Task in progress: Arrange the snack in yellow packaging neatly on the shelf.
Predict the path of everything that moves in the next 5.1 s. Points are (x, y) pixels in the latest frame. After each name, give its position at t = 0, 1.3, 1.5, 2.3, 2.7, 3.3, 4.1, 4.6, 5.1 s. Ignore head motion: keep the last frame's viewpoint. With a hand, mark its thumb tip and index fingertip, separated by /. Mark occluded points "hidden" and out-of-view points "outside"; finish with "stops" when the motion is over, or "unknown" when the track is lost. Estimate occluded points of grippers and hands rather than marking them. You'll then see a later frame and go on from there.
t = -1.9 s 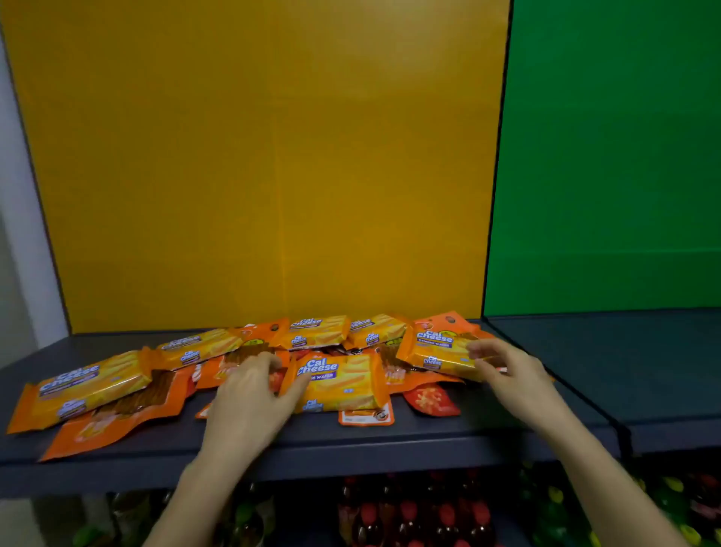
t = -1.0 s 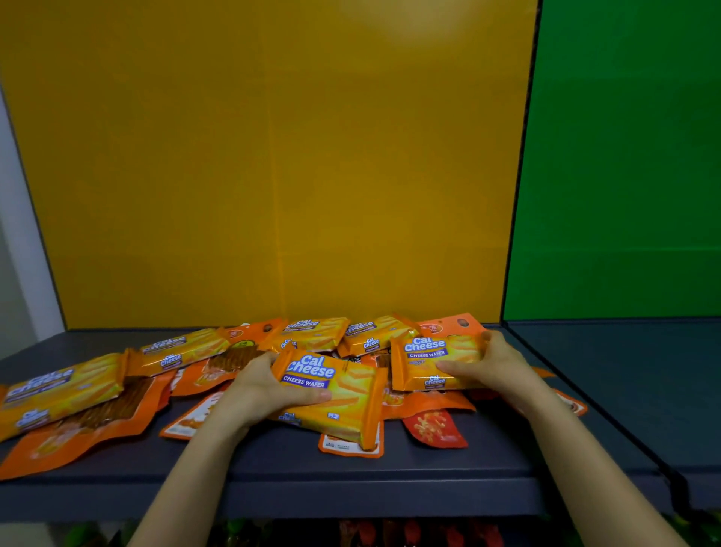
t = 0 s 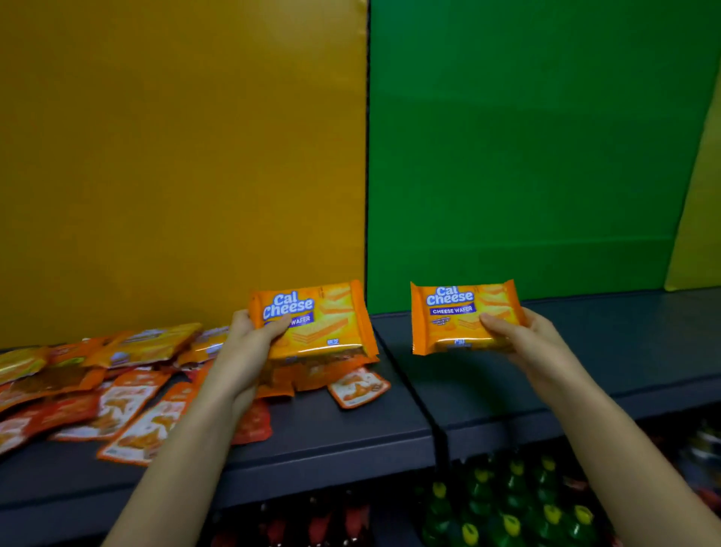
yellow Cal Cheese wafer pack: (313, 321) (429, 319) stops
yellow Cal Cheese wafer pack: (466, 317) (457, 350) (448, 349) (448, 339) stops
yellow Cal Cheese wafer pack: (18, 363) (18, 363) (18, 363) (18, 363) (18, 363) (18, 363) outside outside outside
left hand: (291, 314)/(281, 311) (414, 314)/(394, 316) (414, 312)/(385, 308) (333, 376)/(324, 378) (116, 507)/(86, 518) outside outside outside outside
right hand: (478, 317)/(480, 309) (476, 337)/(476, 326) (469, 337)/(473, 328) (444, 328)/(432, 312) (330, 384)/(316, 368) (27, 439)/(39, 422) outside/(41, 347) outside/(49, 343) (20, 319)/(29, 323)

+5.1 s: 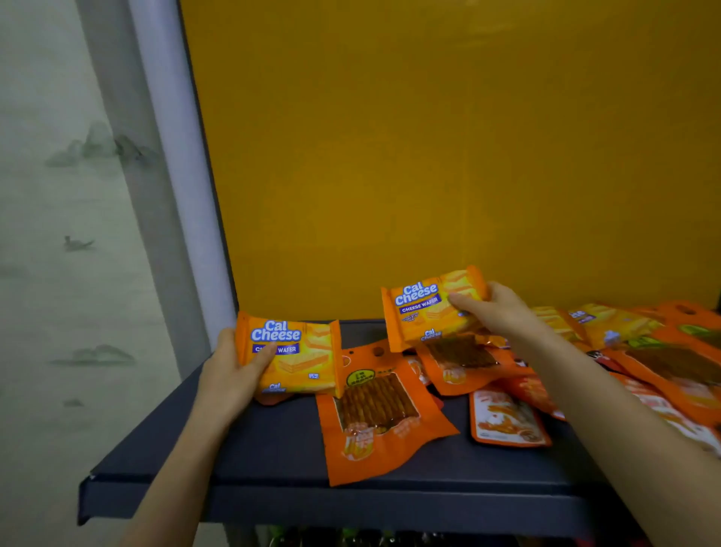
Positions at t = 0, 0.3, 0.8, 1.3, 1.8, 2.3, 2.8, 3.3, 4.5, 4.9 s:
yellow Cal Cheese wafer pack: (290, 356) (339, 324) (693, 363) outside outside outside outside stops
yellow Cal Cheese wafer pack: (435, 307) (528, 312) outside outside outside outside outside outside hidden hidden
left hand: (275, 336)/(256, 332) (319, 311)/(308, 303) (647, 341)/(626, 323) outside outside outside outside outside outside (670, 411)/(629, 400)
right hand: (447, 296)/(458, 300) (548, 301)/(552, 300) outside outside outside outside outside outside outside outside

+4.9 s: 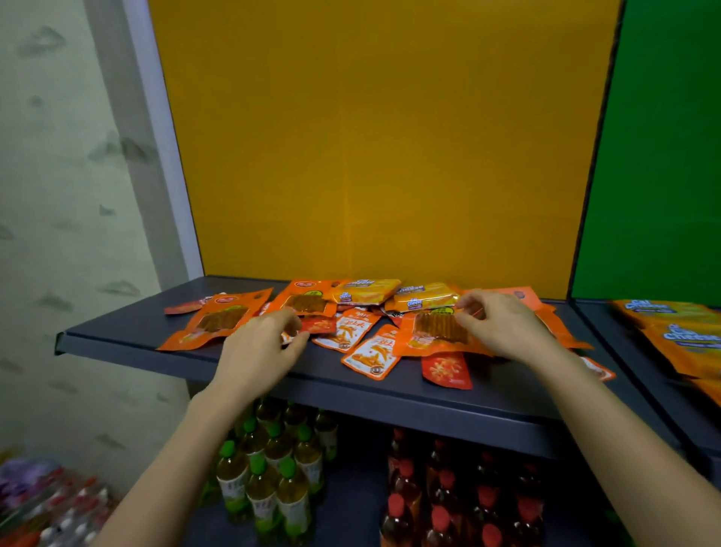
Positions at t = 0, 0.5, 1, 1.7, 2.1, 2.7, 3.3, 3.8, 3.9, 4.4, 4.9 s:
yellow Cal Cheese wafer pack: (364, 292) (366, 287) (365, 291) (351, 262) (424, 303) outside outside outside outside outside outside
yellow Cal Cheese wafer pack: (424, 298) (420, 295) (424, 297) (454, 273) (574, 334) outside outside outside outside outside outside
left hand: (310, 323)/(305, 319) (351, 279)/(326, 286) (368, 288)/(341, 288) (346, 258)/(344, 257) (412, 290)/(416, 290) outside outside outside outside outside outside
right hand: (455, 309)/(453, 303) (432, 278)/(462, 282) (418, 288)/(455, 287) (465, 267)/(478, 270) (595, 333)/(610, 328) outside outside outside outside outside outside

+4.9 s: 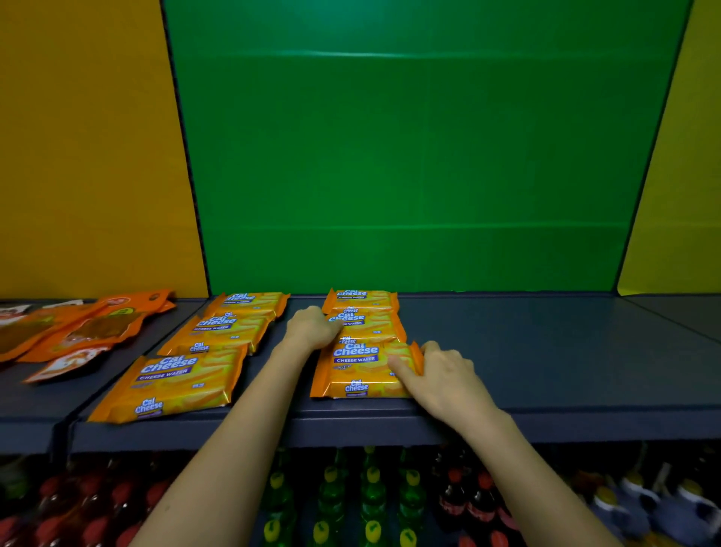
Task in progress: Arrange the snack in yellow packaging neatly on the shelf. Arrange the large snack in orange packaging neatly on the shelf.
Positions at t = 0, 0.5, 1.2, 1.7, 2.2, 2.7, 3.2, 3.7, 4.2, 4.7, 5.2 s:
large orange snack-stick pouch: outside outside outside outside outside outside outside outside outside (141, 375) (343, 377)
large orange snack-stick pouch: outside outside outside outside outside outside outside outside outside (75, 506) (452, 541)
left hand: (340, 317)/(317, 318) (200, 357)/(198, 353) outside outside outside outside outside outside outside (51, 365)/(90, 344) (287, 378)/(291, 354)
right hand: (392, 352)/(423, 354) (348, 341)/(343, 334) outside outside outside outside outside outside outside outside/(96, 543) outside

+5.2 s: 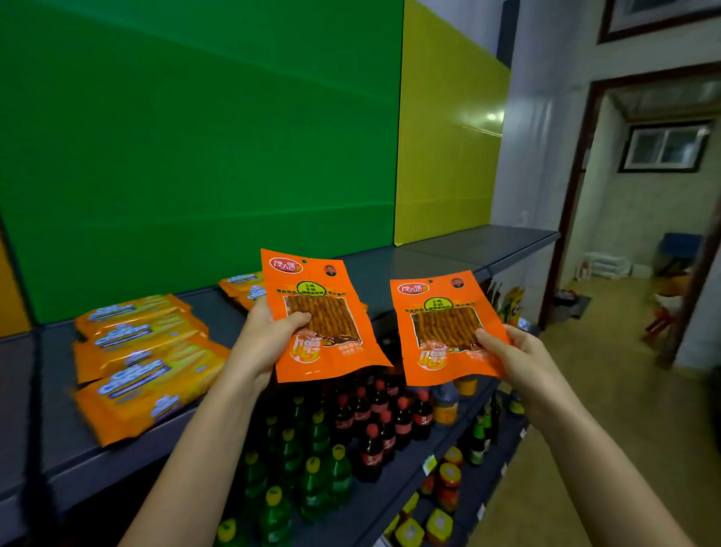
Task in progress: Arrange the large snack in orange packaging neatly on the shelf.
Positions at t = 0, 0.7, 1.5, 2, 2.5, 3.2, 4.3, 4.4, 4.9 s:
large orange snack-stick pouch: (320, 316) (361, 270) (324, 281) (315, 282) (316, 268) stops
large orange snack-stick pouch: (447, 328) (430, 252) (377, 256) (377, 272) (367, 287) (355, 284) stops
left hand: (308, 315)/(306, 297) (368, 261)/(359, 249) (345, 268)/(328, 266) (343, 266)/(324, 263) (321, 264)/(305, 266) (165, 518)/(161, 531) unknown
right hand: (473, 326)/(466, 328) (446, 251)/(442, 252) (399, 249)/(393, 250) (399, 260)/(397, 258) (397, 269)/(396, 265) (303, 321)/(280, 316) outside outside outside

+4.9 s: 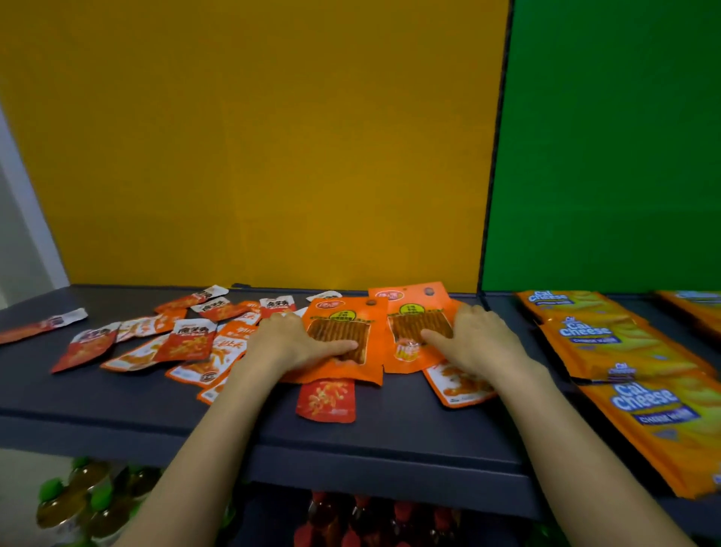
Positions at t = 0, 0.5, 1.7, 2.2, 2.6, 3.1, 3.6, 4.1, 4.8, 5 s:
large orange snack-stick pouch: (336, 338) (340, 337) (719, 404) outside outside outside outside outside outside outside
large orange snack-stick pouch: (417, 326) (425, 327) outside hidden hidden hidden outside outside outside outside
left hand: (356, 342)/(299, 342) (342, 345)/(306, 312) outside/(710, 363) outside outside outside outside outside outside outside
right hand: (421, 325)/(458, 309) (413, 342)/(453, 324) outside unknown

